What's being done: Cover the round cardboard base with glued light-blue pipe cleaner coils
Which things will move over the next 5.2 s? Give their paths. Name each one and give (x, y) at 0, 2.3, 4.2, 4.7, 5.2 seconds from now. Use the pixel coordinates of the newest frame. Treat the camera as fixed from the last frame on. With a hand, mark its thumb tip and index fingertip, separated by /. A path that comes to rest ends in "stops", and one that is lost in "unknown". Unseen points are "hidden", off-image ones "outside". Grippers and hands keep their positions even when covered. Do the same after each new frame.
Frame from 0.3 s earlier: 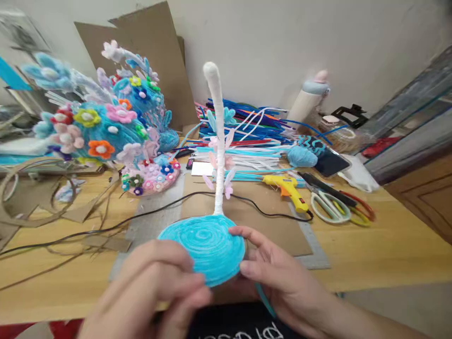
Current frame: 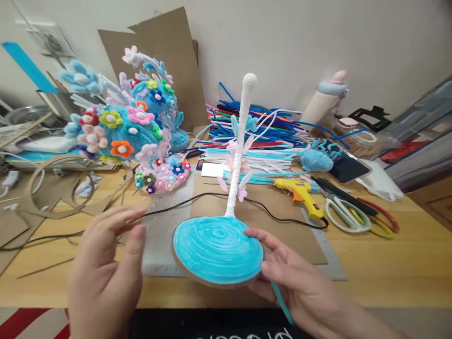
round cardboard base with blue coil and white flower stem: (218, 249) (223, 247) (233, 248) stops
light-blue pipe cleaner strand: (281, 301) (282, 301) (269, 299) (299, 307) (298, 308)
left hand: (148, 231)/(149, 215) (176, 276)/(182, 250) (222, 288)/(228, 301) (231, 295)/(242, 302) (225, 299)/(238, 302)

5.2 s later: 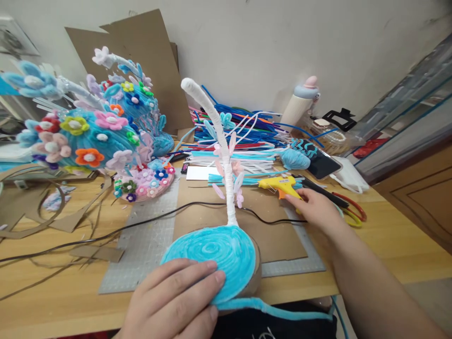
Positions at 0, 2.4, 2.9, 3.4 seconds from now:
round cardboard base with blue coil and white flower stem: (212, 257) (207, 258) (206, 258) (203, 259)
yellow hot glue gun: (284, 186) hidden hidden (302, 308)
light-blue pipe cleaner strand: (272, 310) (224, 302) (233, 304) (240, 320)
left hand: (200, 311)/(217, 311) (194, 301)/(202, 306) (187, 300)/(197, 306) (173, 308)/(187, 318)

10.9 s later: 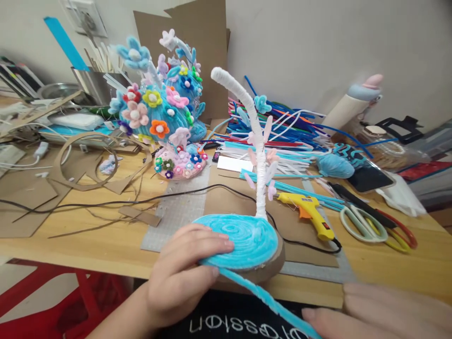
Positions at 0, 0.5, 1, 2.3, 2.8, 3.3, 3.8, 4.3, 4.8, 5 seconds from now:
round cardboard base with blue coil and white flower stem: (238, 241) (239, 241) (242, 238) (237, 243) (237, 246) (238, 250) (240, 255) (242, 241) (239, 238) (237, 239)
light-blue pipe cleaner strand: (268, 299) (289, 284) (277, 271) (285, 265) (283, 259) (291, 246) (288, 262) (288, 262) (283, 259) (283, 261)
left hand: (221, 269)/(225, 272) (224, 268)/(231, 270) (226, 261)/(234, 268) (216, 272)/(232, 256) unknown

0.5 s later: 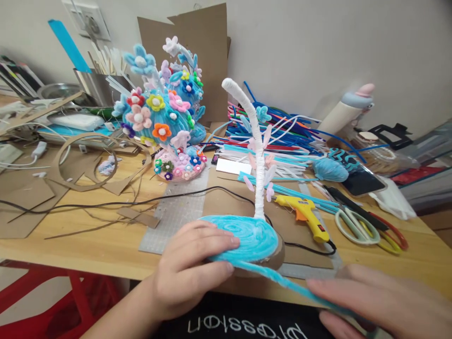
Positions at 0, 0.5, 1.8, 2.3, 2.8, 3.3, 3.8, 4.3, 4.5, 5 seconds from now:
round cardboard base with blue coil and white flower stem: (238, 241) (241, 238) (236, 244) (236, 247) (236, 251) (239, 256) (241, 242) (238, 239) (235, 240) (226, 242)
light-blue pipe cleaner strand: (286, 282) (274, 270) (283, 265) (281, 260) (288, 247) (285, 263) (285, 263) (280, 260) (281, 261) (277, 254)
left hand: (223, 267)/(230, 270) (225, 261)/(233, 268) (215, 273)/(231, 256) unknown

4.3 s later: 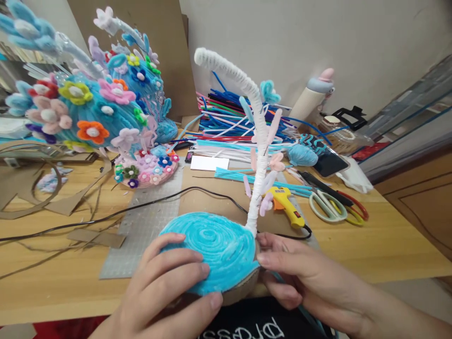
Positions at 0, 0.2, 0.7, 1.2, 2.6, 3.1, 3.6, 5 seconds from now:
round cardboard base with blue coil and white flower stem: (210, 250) (208, 252) (199, 255) (198, 255) (217, 257) (216, 258) (210, 260) (209, 229)
light-blue pipe cleaner strand: (257, 264) (257, 266) (255, 255) (254, 245) hidden hidden hidden hidden
left hand: (191, 291)/(215, 300) (183, 287)/(204, 301) (169, 285)/(175, 309) (166, 288)/(168, 307) (176, 278)/(184, 299) (176, 282)/(189, 297) (211, 303)/(224, 303) (174, 249)/(172, 212)
right hand: (253, 255)/(259, 254) (256, 260)/(258, 254) (252, 252)/(261, 254) (246, 248)/(254, 249) (258, 251)/(248, 232) (258, 256)/(243, 237) (253, 261)/(239, 235) (240, 238)/(243, 216)

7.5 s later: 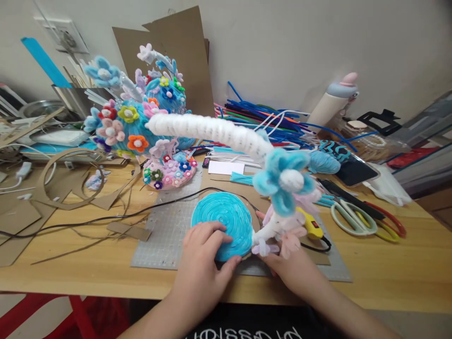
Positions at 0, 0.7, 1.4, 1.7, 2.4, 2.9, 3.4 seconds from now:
round cardboard base with blue coil and white flower stem: (223, 227) (224, 228) (223, 228) (223, 228) (224, 242) stops
light-blue pipe cleaner strand: hidden hidden hidden hidden (262, 267) (289, 267) (264, 274)
left hand: (234, 256)/(232, 243) (240, 269)/(237, 242) (202, 266)/(175, 219) (210, 265)/(206, 230) (229, 285)/(241, 260) (218, 281)/(248, 271) (237, 281)/(250, 280)
right hand: (254, 246)/(249, 222) (249, 243)/(253, 209) (250, 244)/(249, 223) (250, 242)/(250, 214) (271, 262)/(265, 227) (265, 259)/(258, 243) (266, 262)/(259, 253)

